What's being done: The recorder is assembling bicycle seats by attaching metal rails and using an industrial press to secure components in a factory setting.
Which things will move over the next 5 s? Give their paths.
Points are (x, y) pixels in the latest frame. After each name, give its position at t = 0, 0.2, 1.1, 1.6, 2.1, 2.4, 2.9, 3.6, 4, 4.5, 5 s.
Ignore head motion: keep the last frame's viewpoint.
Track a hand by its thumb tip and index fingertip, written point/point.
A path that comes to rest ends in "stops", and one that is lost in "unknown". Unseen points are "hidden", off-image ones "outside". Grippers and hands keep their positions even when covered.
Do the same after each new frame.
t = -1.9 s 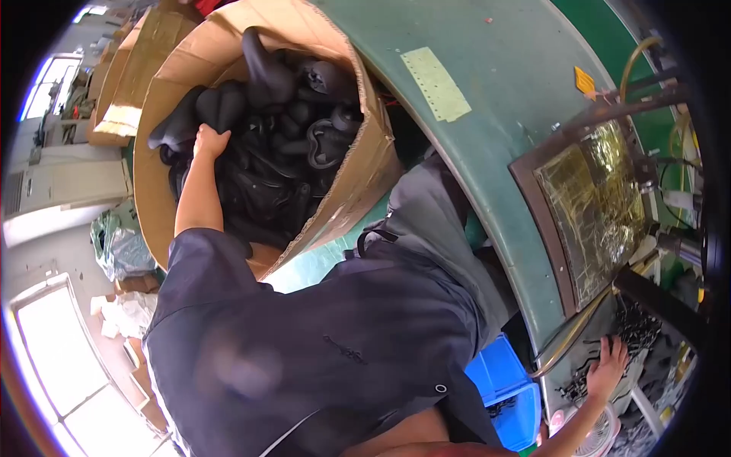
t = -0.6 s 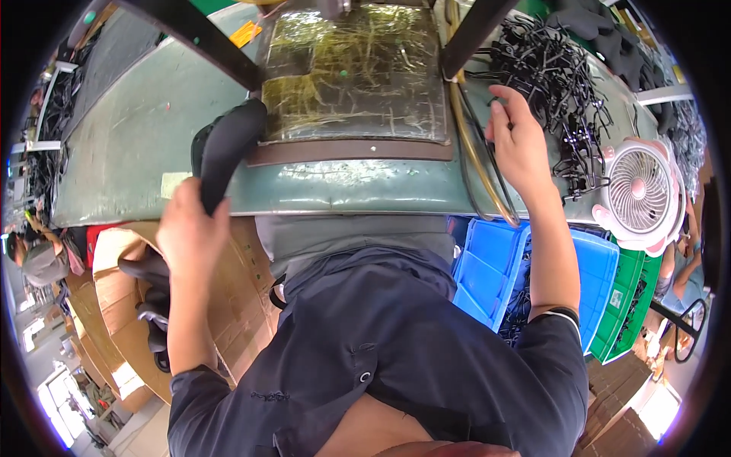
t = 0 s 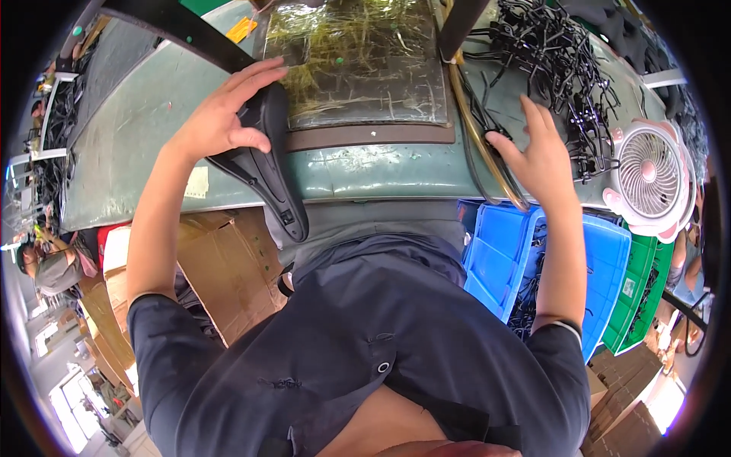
black bicycle saddle: (260, 154) (276, 158) (356, 157) (352, 159) (350, 159) (348, 158) (348, 158) (344, 166) (351, 122) (344, 63) (337, 65)
black metal saddle rail: (493, 120) (506, 133) (381, 180) (364, 180) (357, 171) (352, 166) (351, 168) (349, 157) (344, 94) (339, 27) (335, 28)
left hand: (272, 151)/(282, 73) (288, 135)/(286, 78) (298, 111)/(307, 103) (296, 113)/(306, 107) (287, 115)/(305, 108) (291, 113)/(304, 107) (291, 116)/(306, 109) (288, 116)/(294, 108) (326, 121)/(310, 124) (328, 48)/(317, 53) (325, 59)/(290, 37)
right hand: (492, 131)/(520, 98) (509, 128)/(520, 113) (392, 171)/(381, 151) (370, 168)/(361, 153) (357, 158)/(352, 150) (357, 155)/(351, 148) (357, 154)/(353, 145) (347, 142)/(344, 134) (362, 109)/(403, 49) (352, 48)/(365, 46) (344, 56)/(394, 16)

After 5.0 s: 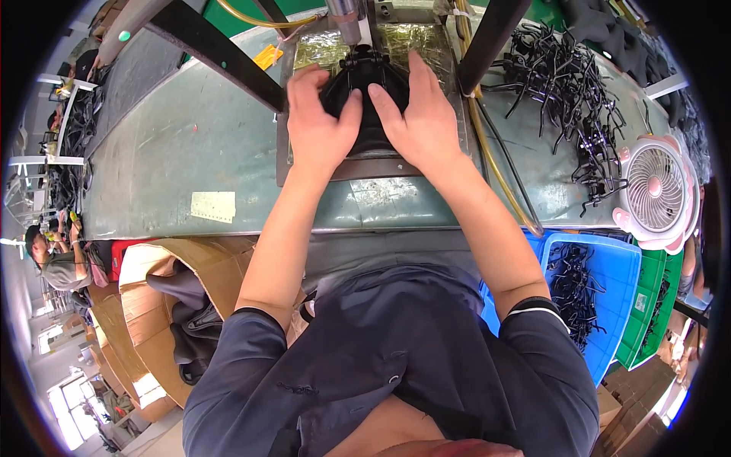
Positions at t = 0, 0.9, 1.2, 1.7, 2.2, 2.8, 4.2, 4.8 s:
black bicycle saddle: hidden hidden hidden (180, 315) (172, 291) (156, 215) (386, 197) (379, 206)
black metal saddle rail: hidden hidden hidden hidden hidden (543, 143) (398, 209) (389, 215)
left hand: (354, 94)/(321, 71) (343, 193)/(356, 173) (148, 251)/(148, 246) (194, 309)/(187, 317) (178, 265)/(183, 259) (185, 250)/(163, 234) (334, 158)/(344, 144) (335, 168)/(343, 154)
right hand: (372, 92)/(417, 52) (583, 19)/(580, 20) (536, 97)/(515, 80) (591, 70)/(576, 50) (589, 119)/(591, 120) (526, 148)/(544, 116) (398, 225)/(387, 185) (386, 227)/(370, 187)

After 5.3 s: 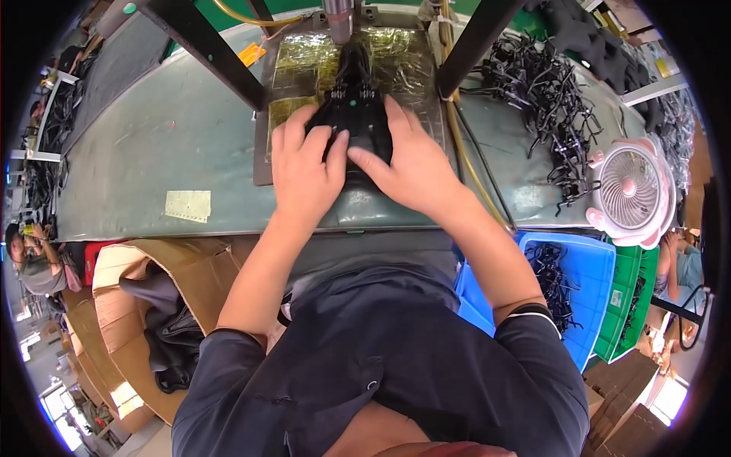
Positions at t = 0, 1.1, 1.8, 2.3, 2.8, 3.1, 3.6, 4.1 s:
black bicycle saddle: hidden hidden hidden hidden (167, 352) (165, 353) (115, 301) (269, 183)
black metal saddle rail: hidden hidden hidden hidden (510, 129) (566, 85) (503, 141) (497, 171)
left hand: (338, 135)/(326, 132) (322, 113)/(320, 87) (314, 226)/(330, 195) (134, 297)/(129, 303) (169, 316)/(166, 341) (166, 316)/(174, 341) (115, 283)/(108, 289) (283, 178)/(292, 137)
right hand: (364, 146)/(386, 101) (421, 114)/(412, 76) (521, 24)/(517, 19) (479, 98)/(477, 93) (527, 128)/(517, 120) (567, 86)/(569, 72) (522, 136)/(519, 127) (528, 192)/(520, 179)

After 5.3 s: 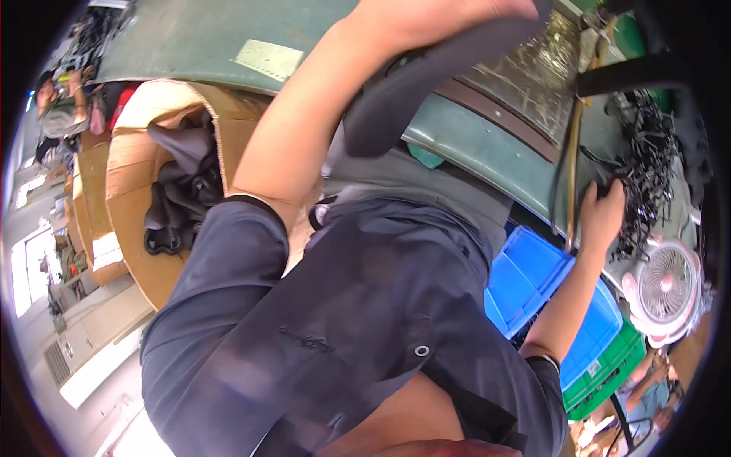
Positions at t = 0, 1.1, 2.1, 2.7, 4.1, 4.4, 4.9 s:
black bicycle saddle: (428, 78) (471, 107) (463, 111) (457, 116) (502, 42) (495, 33) (490, 25)
black metal saddle rail: (603, 181) (619, 203) (482, 136) (470, 129) (511, 11) (509, 2) (499, 7)
left hand: (523, 5)/(480, 0) (446, 69)/(436, 31) (416, 38)/(431, 41) (423, 46)/(436, 50) (489, 34)/(476, 35) (489, 19)/(478, 17) (480, 26)/outside
right hand: (595, 182)/(612, 178) (598, 197)/(623, 185) (469, 151)/(484, 103) (464, 141)/(464, 90) (515, 47)/(527, 36) (511, 31)/(528, 24) (515, 27)/(544, 30)

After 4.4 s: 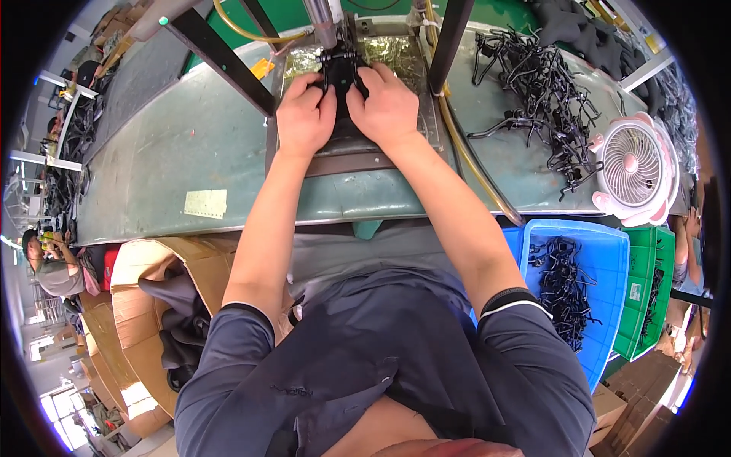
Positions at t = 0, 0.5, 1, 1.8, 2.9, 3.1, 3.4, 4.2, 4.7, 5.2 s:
black bicycle saddle: (343, 97) (335, 94) (514, 118) hidden hidden hidden hidden hidden hidden hidden
large open cardboard box of saddles: (177, 320) (177, 320) (177, 320) (177, 320) (202, 350) (198, 348) (193, 346) (178, 368) (182, 351) (185, 359)
left hand: (332, 90)/(324, 94) (331, 99)/(307, 78) (368, 113)/(386, 112) (210, 272)/(203, 264) (262, 394)/(252, 413) (260, 393)/(253, 410) (243, 388)/(238, 399) (211, 390)/(214, 397) (224, 433)/(231, 435) (256, 432)/(265, 436)
right hand: (353, 87)/(362, 70) (346, 84)/(377, 65) (457, 158)/(476, 128) (339, 183)/(330, 176) (230, 242)/(224, 237) (229, 240)/(226, 237) (233, 238)/(230, 237) (217, 240)/(204, 226) (143, 238)/(150, 227) (156, 266)/(156, 255)

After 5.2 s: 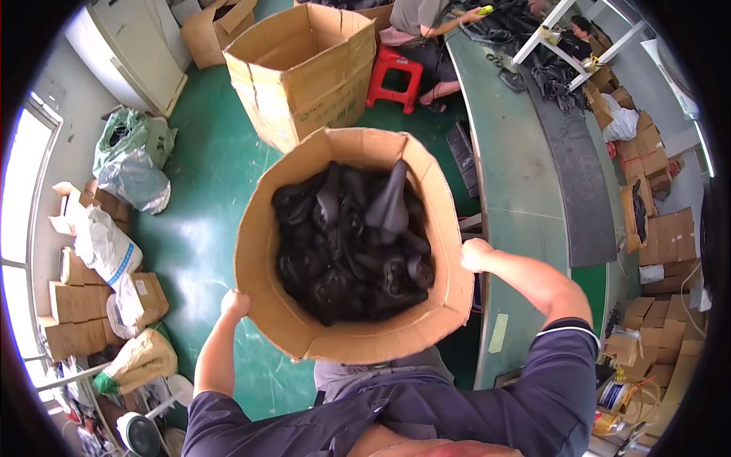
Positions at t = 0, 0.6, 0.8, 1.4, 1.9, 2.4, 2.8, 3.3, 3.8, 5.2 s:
large open cardboard box of saddles: (352, 246) (315, 248) (364, 241) (632, 189) (602, 245) (594, 286) (603, 294) (617, 330) (613, 321) (562, 315)
black bicycle saddle: hidden hidden hidden hidden hidden (498, 310) (498, 310) (495, 358) (497, 398) (499, 391)
left hand: (249, 295)/(242, 299) (189, 305)/(185, 303) (158, 292)/(161, 285) unknown
right hand: (463, 263)/(470, 264) (477, 273)/(486, 278) (539, 300)/(550, 306) (595, 291)/(592, 297) (501, 307)/(489, 311) (496, 310)/(485, 309) (500, 317)/(489, 316) (480, 346)/(488, 375) (472, 399)/(491, 414) (485, 441)/(499, 440)

